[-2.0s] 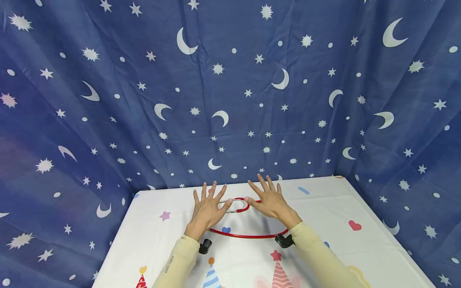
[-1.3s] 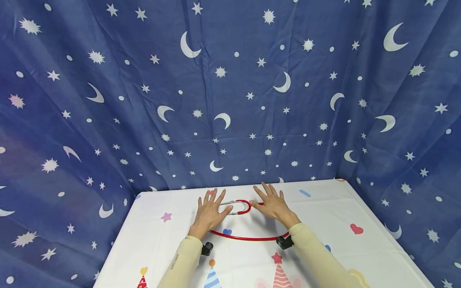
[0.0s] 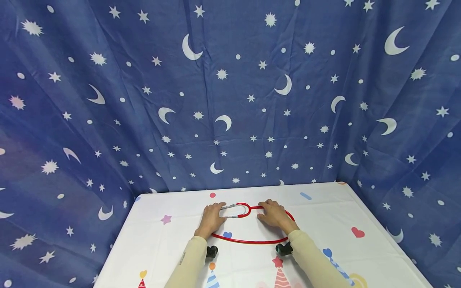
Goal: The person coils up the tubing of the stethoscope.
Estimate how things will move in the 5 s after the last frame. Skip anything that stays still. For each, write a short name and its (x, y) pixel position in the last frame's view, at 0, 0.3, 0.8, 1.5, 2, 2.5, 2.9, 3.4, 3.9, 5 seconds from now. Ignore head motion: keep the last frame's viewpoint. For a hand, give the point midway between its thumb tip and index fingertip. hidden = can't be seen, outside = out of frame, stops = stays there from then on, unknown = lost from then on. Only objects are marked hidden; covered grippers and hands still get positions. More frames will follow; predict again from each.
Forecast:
red stethoscope: (250, 209) (250, 210) (251, 211) (250, 207) (252, 207) (250, 206) (248, 206) (246, 207) (249, 215) (261, 227)
left hand: (225, 211) (224, 212) (227, 216) (226, 214) (230, 214) (228, 214) (226, 215) (222, 216) (224, 223) (237, 232)
right hand: (258, 210) (258, 211) (260, 209) (259, 204) (261, 204) (262, 205) (268, 204) (268, 203) (266, 203) (252, 205)

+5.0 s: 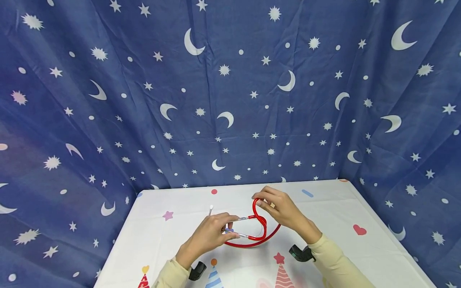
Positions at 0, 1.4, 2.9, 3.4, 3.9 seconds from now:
red stethoscope: (263, 224) (268, 222) (236, 206) (232, 204) (241, 210)
left hand: (239, 229) (245, 225) (224, 206) (219, 204) (225, 209)
right hand: (254, 202) (253, 215) (246, 225) (255, 224) (256, 216)

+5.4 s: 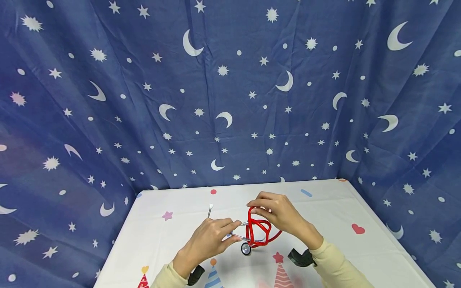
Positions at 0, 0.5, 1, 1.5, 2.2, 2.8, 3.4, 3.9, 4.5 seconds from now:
red stethoscope: (256, 228) (258, 225) (252, 217) (243, 204) (227, 195) (231, 198) (233, 202) (242, 209) (255, 222)
left hand: (242, 231) (243, 230) (240, 223) (232, 211) (219, 202) (221, 204) (223, 208) (231, 215) (241, 225)
right hand: (250, 209) (250, 209) (251, 208) (251, 213) (251, 225) (249, 231) (256, 230) (259, 222) (260, 217)

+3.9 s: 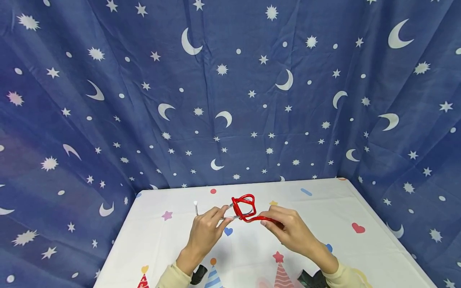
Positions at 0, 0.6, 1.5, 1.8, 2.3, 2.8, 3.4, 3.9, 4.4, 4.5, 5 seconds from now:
red stethoscope: (242, 209) (255, 222) (262, 233) (263, 233) (259, 226) (248, 214) (231, 199) (226, 196) (230, 200) (231, 201) (236, 206)
left hand: (230, 214) (241, 225) (249, 235) (249, 237) (246, 231) (238, 221) (224, 206) (218, 204) (221, 208) (222, 208) (227, 212)
right hand: (258, 222) (260, 217) (260, 219) (261, 217) (257, 217) (258, 219) (250, 220) (249, 229) (249, 235) (250, 238) (246, 241)

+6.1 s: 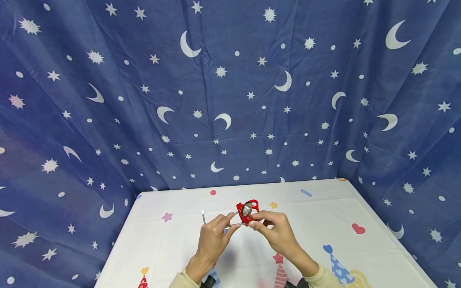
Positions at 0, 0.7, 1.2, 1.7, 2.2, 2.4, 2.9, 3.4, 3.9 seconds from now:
right hand: (248, 221) (253, 224) (256, 222) (254, 219) (253, 219) (252, 216) (255, 214) (251, 214) (251, 210)

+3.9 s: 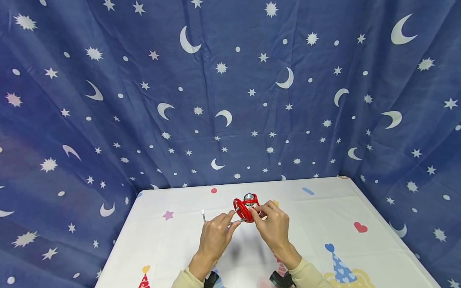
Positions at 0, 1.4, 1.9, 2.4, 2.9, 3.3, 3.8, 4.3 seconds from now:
red stethoscope: (243, 210) (247, 212) (248, 211) (249, 212) (249, 214) (248, 215) (248, 218) (247, 220)

